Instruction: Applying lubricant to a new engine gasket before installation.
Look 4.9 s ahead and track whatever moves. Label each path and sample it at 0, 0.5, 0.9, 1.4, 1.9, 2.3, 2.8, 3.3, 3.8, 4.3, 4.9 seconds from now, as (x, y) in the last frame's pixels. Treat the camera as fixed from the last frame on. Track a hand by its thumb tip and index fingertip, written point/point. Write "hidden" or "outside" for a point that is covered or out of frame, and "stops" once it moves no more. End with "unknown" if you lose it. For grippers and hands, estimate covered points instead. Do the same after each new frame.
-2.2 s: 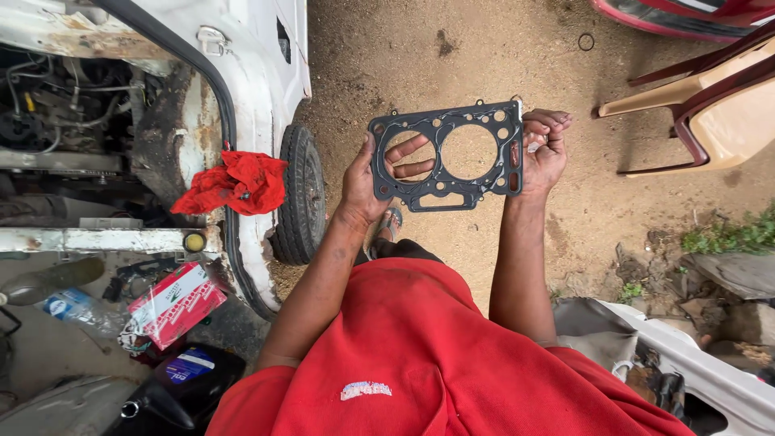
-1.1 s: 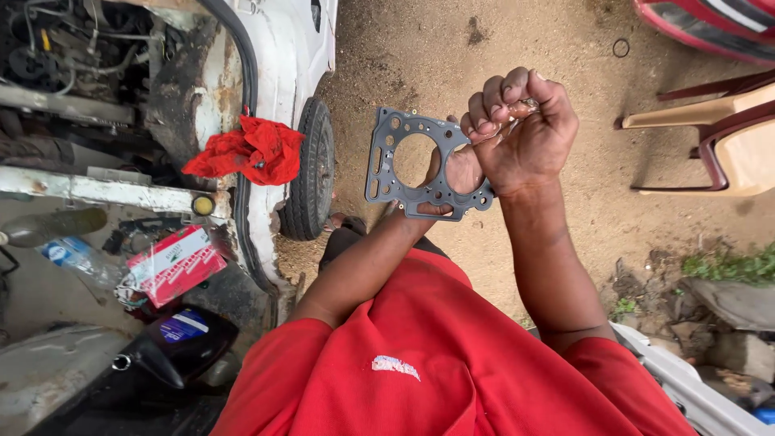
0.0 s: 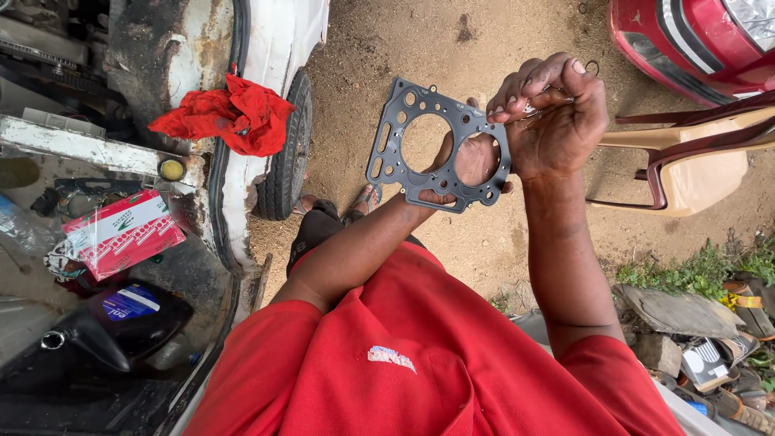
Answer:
dark metal cylinder head gasket: (443, 148) (437, 139) (440, 129) (449, 129) (437, 133) (450, 131) (445, 122) (442, 62) (473, 67) (483, 137) (462, 84)
left hand: (463, 103)/(525, 112) (454, 87)/(523, 103) (453, 78)/(522, 89) (458, 98)/(526, 103) (455, 96)/(487, 91) (435, 91)/(445, 78) (432, 89)/(426, 99) (414, 57)/(432, 50) (398, 57)/(450, 47) (472, 139)/(475, 101) (436, 94)/(440, 51)
right hand: (580, 63)/(538, 95) (594, 89)/(555, 107) (576, 128)/(535, 157) (528, 127)/(482, 149) (471, 110)/(486, 45) (457, 149)/(455, 110) (483, 123)/(466, 115) (399, 157)/(427, 96) (409, 141)/(443, 75) (461, 40)/outside (459, 104)/(506, 46)

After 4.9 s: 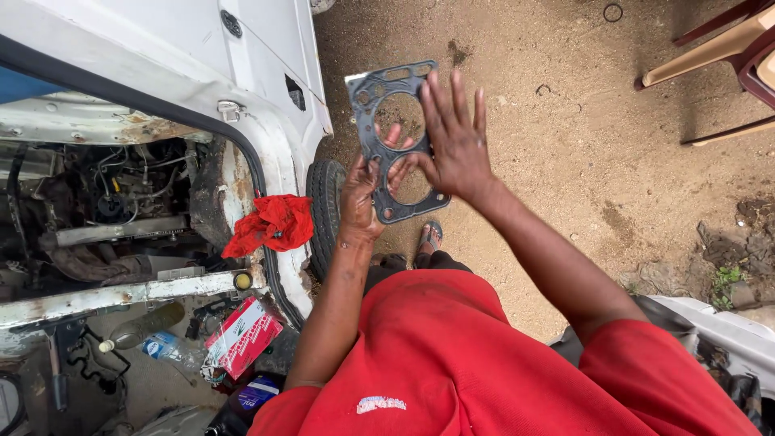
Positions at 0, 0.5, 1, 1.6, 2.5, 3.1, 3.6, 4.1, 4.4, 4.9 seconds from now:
dark metal cylinder head gasket: (400, 143) (396, 140) (367, 104) (390, 126) (398, 155) (392, 188) (301, 226) (159, 373) (166, 367) (168, 333)
left hand: (372, 166)/(376, 126) (363, 164)/(369, 125) (350, 145)/(339, 101) (363, 138)/(345, 113) (328, 158)/(388, 129) (333, 176)/(397, 143) (239, 246)/(274, 184) outside/(121, 357) (127, 422)/(133, 350) (129, 381)/(139, 311)
right hand: (410, 156)/(430, 89) (406, 153)/(423, 83) (367, 215)/(375, 144) (413, 134)/(413, 94) (334, 203)/(345, 118) (368, 151)/(389, 77) (369, 289)/(351, 246) (284, 295)/(267, 279) (278, 291)/(260, 270) (276, 281)/(263, 261)

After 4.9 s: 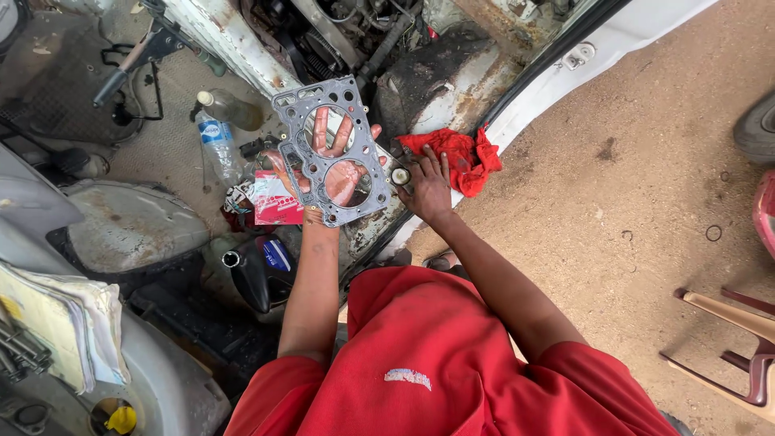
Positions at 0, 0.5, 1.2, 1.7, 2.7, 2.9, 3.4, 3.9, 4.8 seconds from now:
dark metal cylinder head gasket: (333, 153) (469, 144) (655, 175) (680, 190) (678, 249) (687, 252) (696, 242) (699, 240) (711, 234)
small black bottle cap of oil: (400, 176) (551, 198) (722, 262) (715, 261) outside outside outside outside (773, 249)
left hand: (265, 157)/(324, 105) (409, 122)/(477, 95) (606, 123)/(693, 128) (641, 131)/(721, 145) (657, 185)/(739, 220) (663, 183)/(742, 219) (668, 173)/(752, 207) (667, 170)/(752, 203) (671, 167)/(767, 199)
right hand: (400, 189)/(409, 164) (541, 217)/(555, 184) (693, 279)/(733, 247) (686, 277)/(726, 246) outside outside outside outside (743, 268)/outside

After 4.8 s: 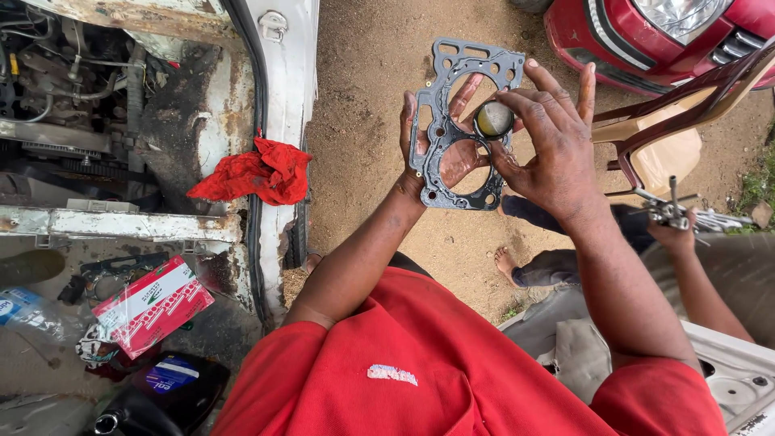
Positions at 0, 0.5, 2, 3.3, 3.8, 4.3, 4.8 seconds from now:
dark metal cylinder head gasket: (466, 126) (450, 117) (44, 379) (69, 237) (198, 203) (283, 235) (298, 223)
small black bottle cap of oil: (493, 119) (509, 111) hidden (131, 357) stops
left hand: (400, 92)/(482, 74) (381, 82)/(463, 58) outside outside/(4, 191) (116, 253)/(148, 158) (211, 253)/(269, 180) (220, 253)/(279, 173)
right hand: (494, 142)/(501, 100) (509, 136)/(519, 96) (219, 331)/(187, 315) (192, 322)/(159, 264) (254, 320)/(219, 242) (278, 244)/(271, 163) (308, 337)/(293, 262)

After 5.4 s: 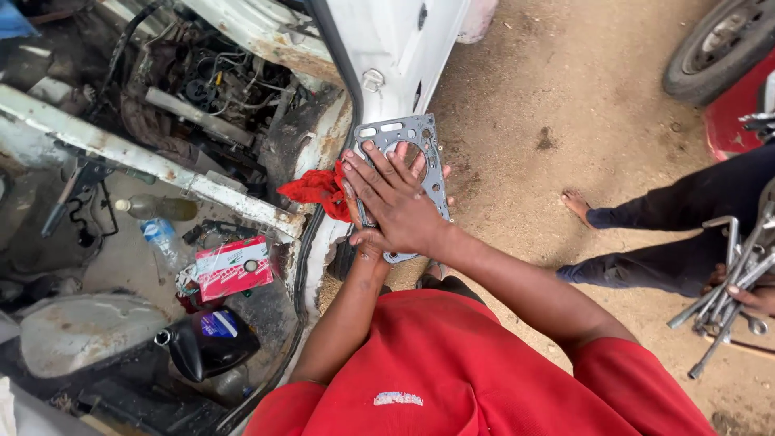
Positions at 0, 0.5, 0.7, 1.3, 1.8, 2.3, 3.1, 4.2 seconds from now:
dark metal cylinder head gasket: (402, 182) (264, 220) (242, 241) (112, 196) (8, 129) (60, 242) (134, 237) (189, 250)
small black bottle cap of oil: (251, 265) (251, 265) (251, 265) (251, 265) (251, 265) (251, 265) (251, 265) (176, 200)
left hand: (342, 184)/(379, 147) (218, 257)/(233, 196) (197, 274)/(205, 223) (82, 242)/(69, 185) outside (37, 293)/(20, 244) (122, 276)/(114, 246) (177, 271)/(180, 260)
right hand: (349, 244)/(347, 166) (286, 309)/(267, 243) (282, 325)/(245, 276) (233, 62)/(230, 78) (219, 55)/(234, 76) (210, 39)/(205, 41) (136, 144)/(139, 146) (162, 207)/(141, 197)

